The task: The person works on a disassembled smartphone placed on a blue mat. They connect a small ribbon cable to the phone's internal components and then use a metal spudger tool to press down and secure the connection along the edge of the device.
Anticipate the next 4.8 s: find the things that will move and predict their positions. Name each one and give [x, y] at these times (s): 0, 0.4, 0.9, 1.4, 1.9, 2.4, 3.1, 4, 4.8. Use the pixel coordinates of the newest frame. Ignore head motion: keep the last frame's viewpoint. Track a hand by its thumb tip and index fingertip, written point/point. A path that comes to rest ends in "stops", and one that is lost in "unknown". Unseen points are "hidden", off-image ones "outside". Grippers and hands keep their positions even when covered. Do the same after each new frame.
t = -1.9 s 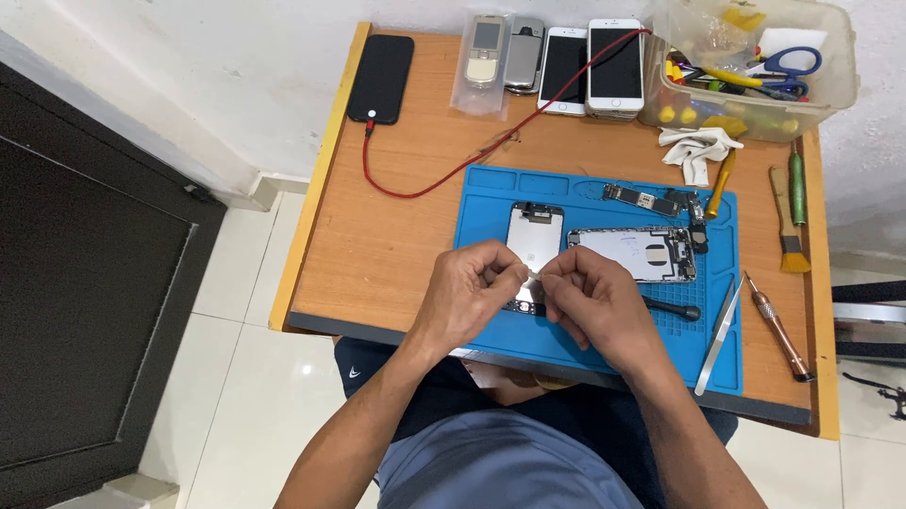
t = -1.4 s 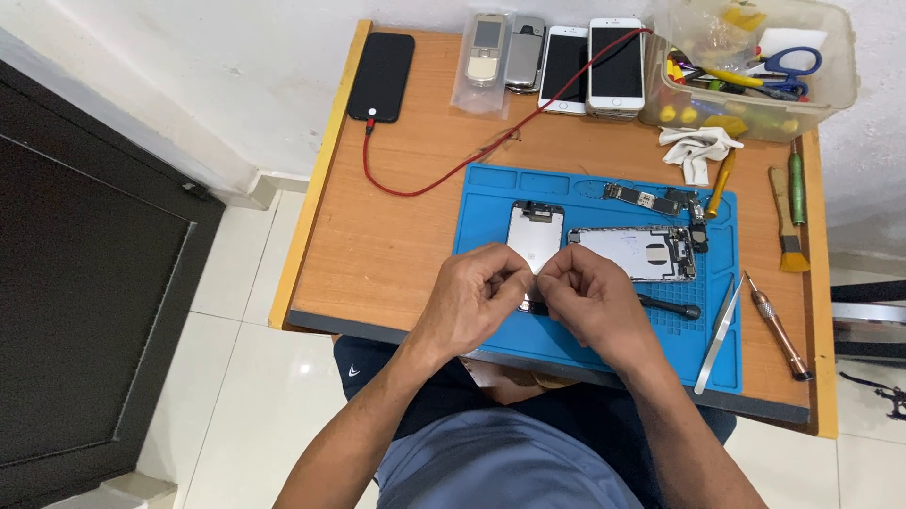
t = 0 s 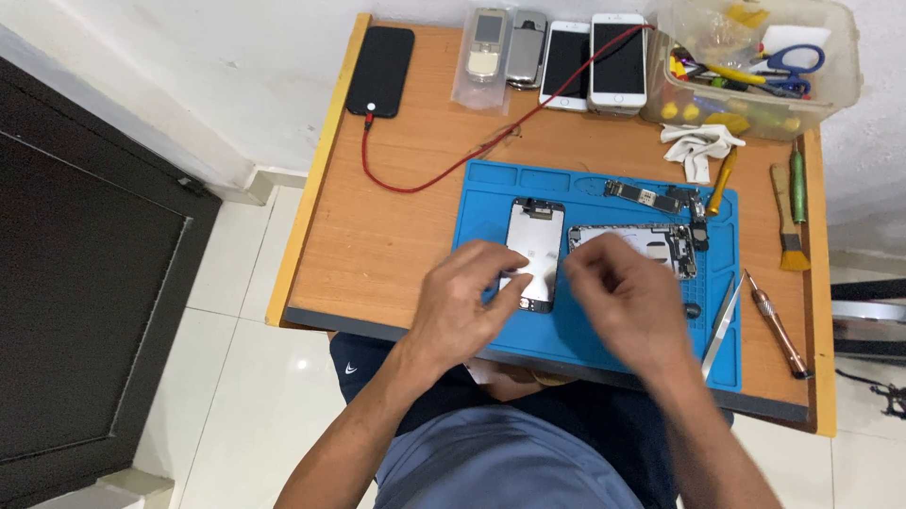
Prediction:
metal tweezers: [722, 328] [722, 328] [722, 328] [714, 333] [756, 405] [609, 349] [589, 352] [550, 327] [649, 310]
home button with ribbon cable: [532, 304] [532, 304] [532, 304] [532, 304] [532, 304] [532, 304] [532, 304] [532, 304] [560, 263]
left hand: [521, 276]/[527, 266] [503, 293]/[506, 287] [507, 299]/[507, 294] [508, 299]/[510, 294] [507, 300]/[507, 296] [506, 299]/[502, 301] [500, 290]/[499, 302] [508, 291]/[497, 296] [530, 278]/[541, 267]
right hand: [575, 265]/[567, 268] [625, 218]/[624, 221] [699, 245]/[702, 238] [731, 376]/[707, 345] [738, 407]/[745, 374] [613, 357]/[601, 332] [573, 361]/[563, 338] [552, 343]/[539, 327] [628, 294]/[622, 277]

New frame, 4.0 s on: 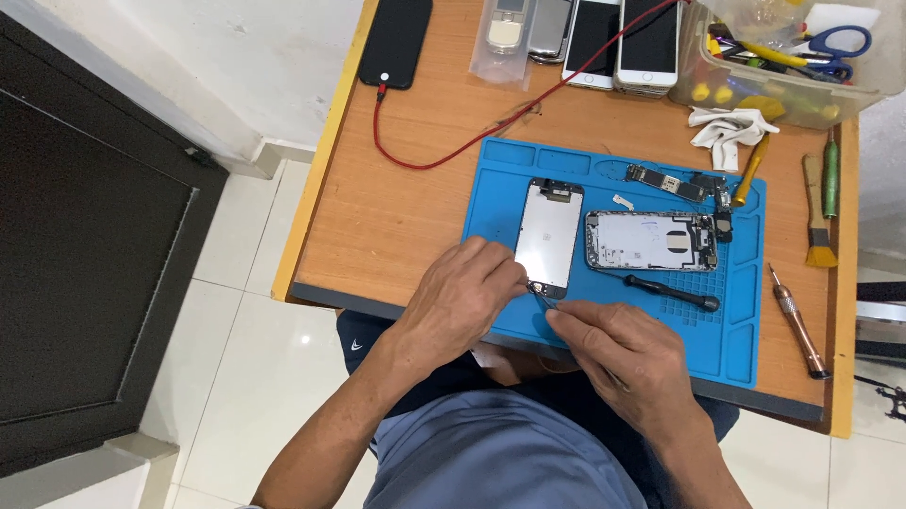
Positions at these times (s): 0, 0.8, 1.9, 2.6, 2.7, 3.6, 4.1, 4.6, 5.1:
metal tweezers: [566, 315] [679, 305] hidden hidden [772, 226] stops
home button with ribbon cable: [538, 288] [579, 250] [594, 162] [596, 168] [593, 166] [598, 188] [587, 175] [585, 182] [590, 190]
left hand: [522, 277]/[509, 281] [546, 264]/[557, 252] [591, 163]/[578, 175] [588, 166]/[580, 179] [580, 170]/[582, 172] [592, 183]/[596, 196] [572, 181]/[576, 189] [573, 186]/[578, 193] [574, 192]/[586, 194]
right hand: [565, 332]/[553, 315] [649, 284]/[644, 267] [670, 328]/[675, 251] [649, 169]/[630, 160] [635, 158]/[615, 137] [604, 189]/[600, 195] [612, 177]/[591, 189] [608, 183]/[593, 195] [603, 188]/[588, 200]

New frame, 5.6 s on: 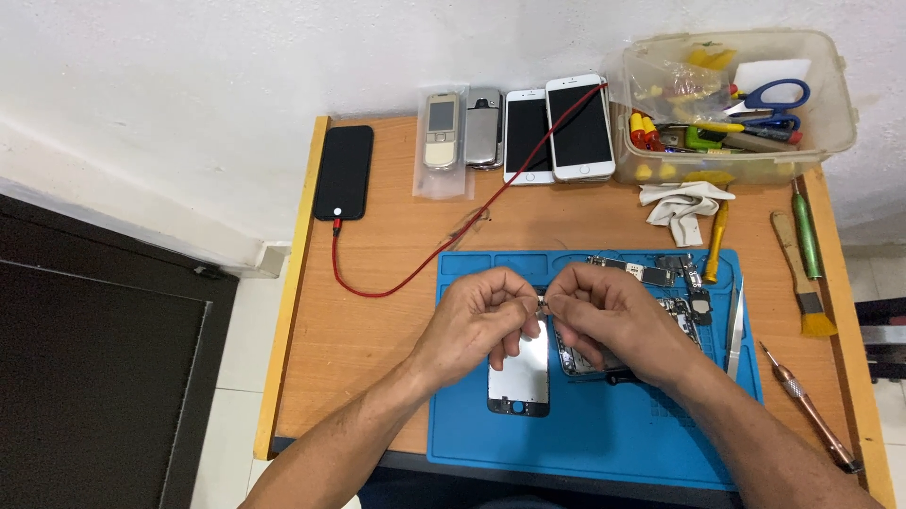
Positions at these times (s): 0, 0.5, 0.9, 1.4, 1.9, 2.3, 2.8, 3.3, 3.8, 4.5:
home button with ribbon cable: [541, 305] [540, 304] [543, 308] [544, 308] [543, 312] [544, 314] [541, 307] [540, 304] [543, 306] [530, 322]
left hand: [524, 313]/[540, 309] [527, 317]/[539, 312] [530, 314]/[539, 311] [531, 317]/[543, 312] [529, 320]/[544, 317] [531, 322]/[545, 319] [525, 316]/[542, 315] [522, 313]/[538, 316] [528, 311]/[538, 315] [498, 332]/[508, 332]
right hand: [551, 302]/[544, 316] [548, 311]/[542, 318] [549, 312]/[540, 317] [553, 318]/[544, 319] [553, 322]/[544, 323] [557, 323]/[547, 322] [558, 312]/[548, 315] [561, 315]/[547, 310] [556, 313]/[546, 311] [544, 328]/[540, 332]

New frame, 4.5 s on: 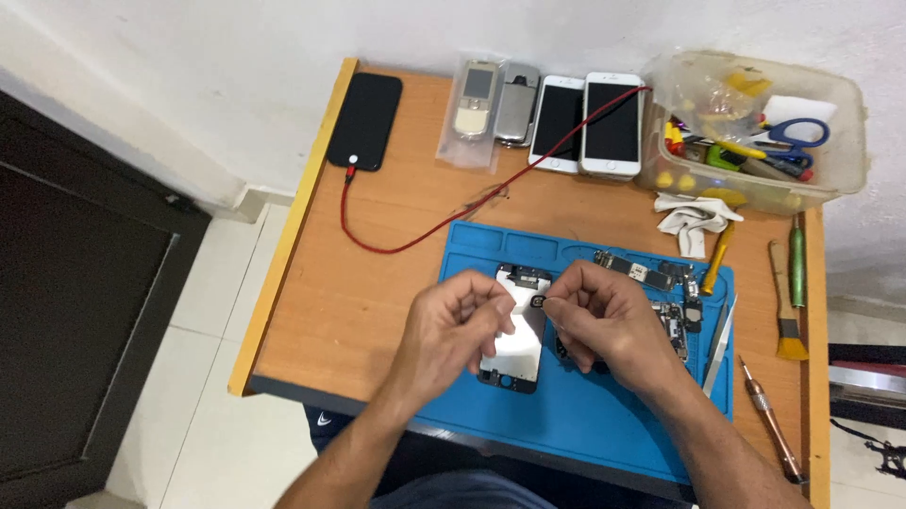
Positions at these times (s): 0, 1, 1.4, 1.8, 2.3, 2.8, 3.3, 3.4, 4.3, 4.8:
home button with ribbon cable: [538, 301] [542, 306] [533, 315] [529, 320] [529, 321] [525, 318] [528, 318] [539, 312] [557, 298] [554, 301]
left hand: [506, 305]/[515, 307] [506, 346]/[512, 346] [517, 324]/[525, 322] [517, 330]/[526, 330] [514, 331]/[525, 333] [512, 330]/[521, 334] [512, 328]/[521, 333] [505, 328]/[512, 331] [480, 388]/[483, 372] [485, 386]/[486, 379]
right hand: [551, 309]/[545, 312] [556, 309]/[548, 314] [548, 323]/[542, 325] [543, 327]/[535, 332] [541, 327]/[532, 332] [538, 328]/[528, 328] [540, 329]/[532, 329] [550, 319]/[541, 320] [565, 302]/[558, 305] [564, 305]/[555, 306]

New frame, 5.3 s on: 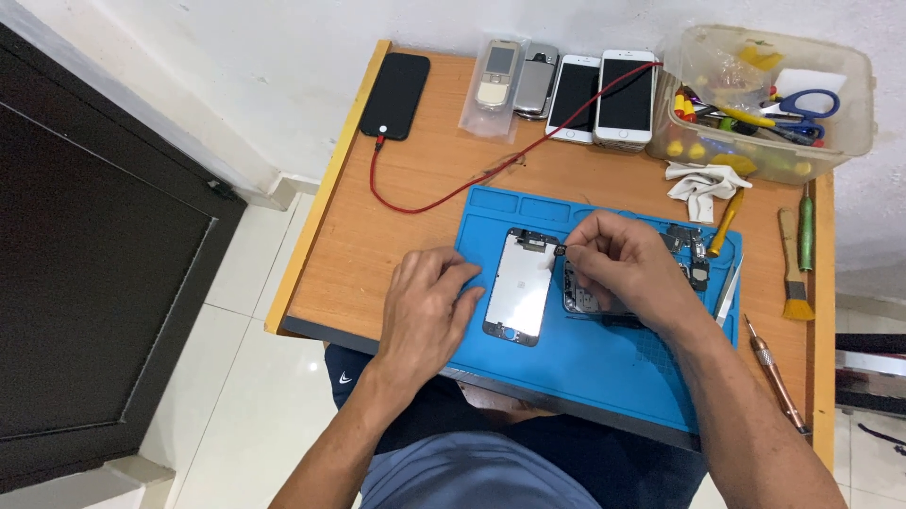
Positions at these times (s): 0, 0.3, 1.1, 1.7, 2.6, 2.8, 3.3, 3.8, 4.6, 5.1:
phone screen assembly: [521, 286] [521, 286] [521, 287] [526, 279] [535, 275] [535, 273] [533, 275] [520, 286] [513, 286] [512, 285]
home button with ribbon cable: [559, 250] [561, 250] [540, 277] [567, 248] [566, 243] [566, 240] [572, 227] [557, 241] [560, 244] [549, 253]
left hand: [477, 286]/[476, 275] [482, 269]/[482, 269] [506, 328]/[502, 329] [547, 337]/[531, 297] [535, 344]/[546, 291] [529, 324]/[543, 300] [536, 335]/[531, 296] [516, 263]/[517, 202] [500, 217]/[509, 219] [495, 215]/[507, 220]
right hand: [569, 258]/[562, 259] [569, 260]/[565, 261] [557, 277]/[547, 280] [580, 250]/[582, 255] [576, 243]/[579, 248] [576, 243]/[577, 248] [581, 228]/[579, 232] [563, 247]/[561, 245] [574, 242]/[570, 244] [568, 248]/[557, 239]

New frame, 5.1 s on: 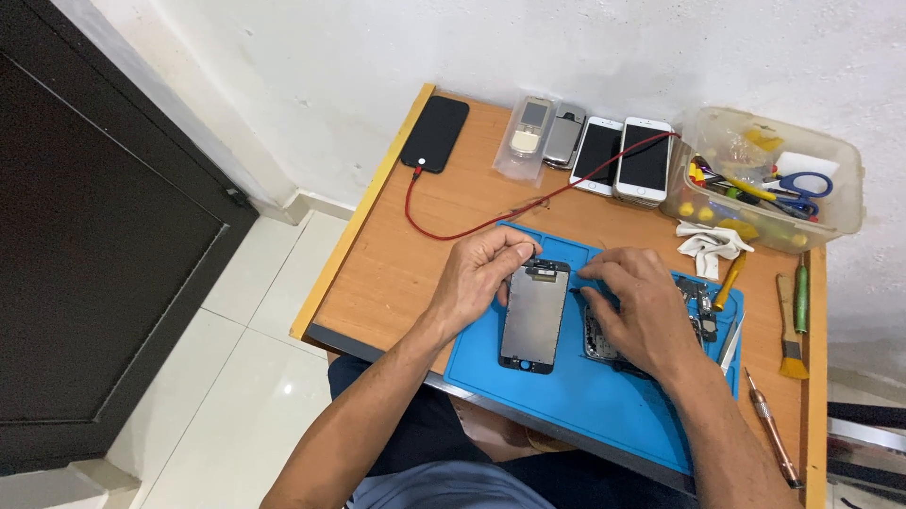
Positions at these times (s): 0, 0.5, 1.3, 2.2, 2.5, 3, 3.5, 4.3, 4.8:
phone screen assembly: [535, 315] [535, 316] [536, 318] [540, 301] [539, 279] stops
left hand: [528, 248]/[538, 254] [527, 247]/[538, 251] [527, 250]/[540, 253] [517, 239]/[529, 235] [500, 220]/[514, 215] [505, 237]/[515, 225] stops
right hand: [590, 286]/[580, 277] [576, 289]/[568, 267] [576, 292]/[562, 263] [576, 293]/[572, 264] [577, 298]/[574, 292] [581, 305]/[581, 302] [571, 315]/[572, 306] [568, 316]/[569, 308] [565, 319]/[567, 312]

